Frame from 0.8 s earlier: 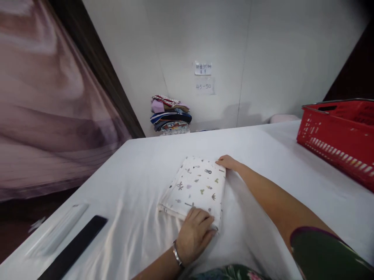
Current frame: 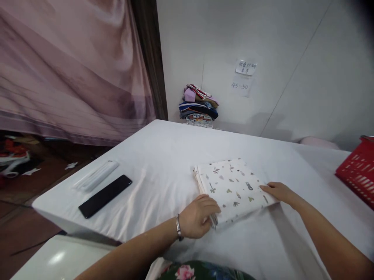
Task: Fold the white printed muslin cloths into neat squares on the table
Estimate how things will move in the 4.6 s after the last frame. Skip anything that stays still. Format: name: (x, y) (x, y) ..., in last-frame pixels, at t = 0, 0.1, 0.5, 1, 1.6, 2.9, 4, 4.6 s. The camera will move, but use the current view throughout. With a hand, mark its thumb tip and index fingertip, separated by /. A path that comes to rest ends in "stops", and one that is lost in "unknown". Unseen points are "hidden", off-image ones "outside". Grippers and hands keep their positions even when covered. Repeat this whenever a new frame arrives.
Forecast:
left hand: (208, 219)/(222, 213) (205, 203)/(213, 198) (197, 170)/(195, 171) (197, 169)/(197, 170) (195, 169)/(196, 170) (201, 173)/(202, 166) (198, 168)/(200, 166) (197, 169)/(199, 170)
right hand: (261, 185)/(265, 189) (258, 180)/(260, 181) (204, 170)/(206, 174) (200, 168)/(202, 172) (200, 168)/(203, 171) (222, 166)/(215, 159) (229, 168)/(226, 166) (237, 158)/(237, 158)

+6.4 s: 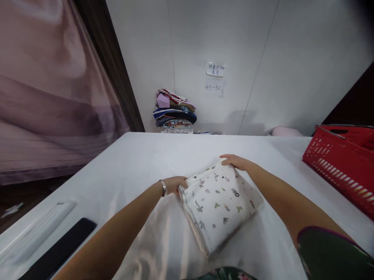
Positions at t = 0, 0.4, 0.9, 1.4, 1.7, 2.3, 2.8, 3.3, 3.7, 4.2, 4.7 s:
folded white printed muslin cloth: (219, 201) (210, 193) (202, 180) (204, 180) (217, 181) (214, 186) (216, 186) (214, 186) (215, 187) (218, 188) (218, 188)
right hand: (222, 164)/(219, 158) (206, 154)/(205, 144) (211, 162)/(213, 154) (220, 186)/(227, 175) (237, 179)/(241, 168) (212, 202)/(209, 192) (213, 200)/(210, 192) (212, 200)/(209, 191) (197, 193)/(197, 176) (203, 183)/(198, 171) (201, 179)/(200, 175)

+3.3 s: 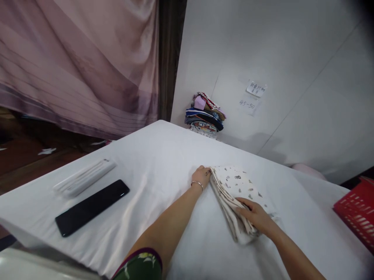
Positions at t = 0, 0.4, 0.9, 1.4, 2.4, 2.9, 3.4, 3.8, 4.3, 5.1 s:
right hand: (238, 208)/(233, 200) (223, 196)/(224, 180) (226, 189)/(222, 176) (225, 185)/(222, 180) (216, 175)/(213, 172) (214, 175)/(211, 172) (216, 186)/(211, 180) (216, 184)/(212, 180) (213, 173)/(212, 175) (213, 182)/(212, 182)

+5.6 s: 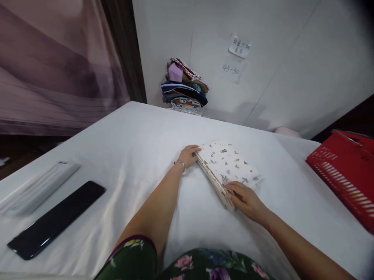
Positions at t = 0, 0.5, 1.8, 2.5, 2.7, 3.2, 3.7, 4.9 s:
folded white printed muslin cloth: (227, 168) (227, 169) (229, 169) (225, 166) (224, 166) (223, 166) (226, 167) (239, 164)
left hand: (194, 156)/(201, 150) (195, 156)/(203, 149) (227, 206)/(232, 196) (229, 207)/(235, 201) (227, 204)/(234, 201) (225, 204)/(235, 198) (229, 203)/(236, 197) (208, 162)/(206, 155)
right hand: (229, 195)/(223, 190) (242, 207)/(240, 193) (240, 210)/(235, 202) (267, 172)/(262, 174) (260, 172)/(260, 175) (256, 176)/(257, 177) (259, 170)/(260, 170) (240, 187)/(237, 180)

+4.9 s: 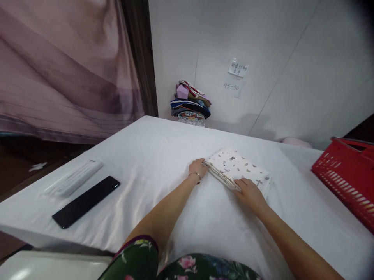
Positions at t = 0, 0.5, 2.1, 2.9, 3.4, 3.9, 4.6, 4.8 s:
folded white printed muslin cloth: (237, 170) (237, 171) (236, 171) (232, 170) (207, 158) stops
left hand: (207, 166)/(205, 160) (204, 164)/(206, 163) (213, 168)/(215, 164) (208, 149)/(205, 146) (184, 142)/(177, 140) (211, 179)/(210, 174) (208, 173)/(208, 176) (210, 176)/(210, 179)
right hand: (235, 189)/(234, 184) (236, 189)/(234, 187) (245, 205)/(245, 188) (258, 199)/(262, 190) (252, 179)/(250, 174) (236, 156)/(233, 154) (232, 159)/(227, 159) (233, 161)/(228, 161)

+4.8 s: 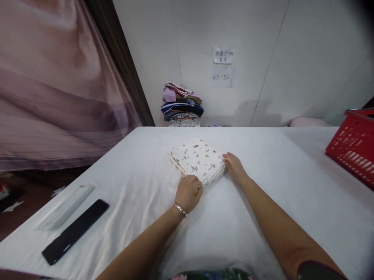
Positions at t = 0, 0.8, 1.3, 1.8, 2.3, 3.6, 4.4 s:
folded white printed muslin cloth: (198, 160) (198, 159) (198, 160) (200, 159) (202, 161) (208, 179) (207, 181)
left hand: (200, 185)/(201, 188) (199, 184)/(201, 185) (203, 190)/(203, 186) (198, 190)/(206, 180) (189, 186)/(200, 178) (182, 210)/(180, 198) (183, 210)/(178, 198)
right hand: (227, 161)/(223, 162) (227, 166)/(221, 162) (229, 164)/(223, 160) (231, 154)/(228, 160) (228, 161)/(227, 158) (198, 195)/(195, 185) (193, 204)/(190, 192)

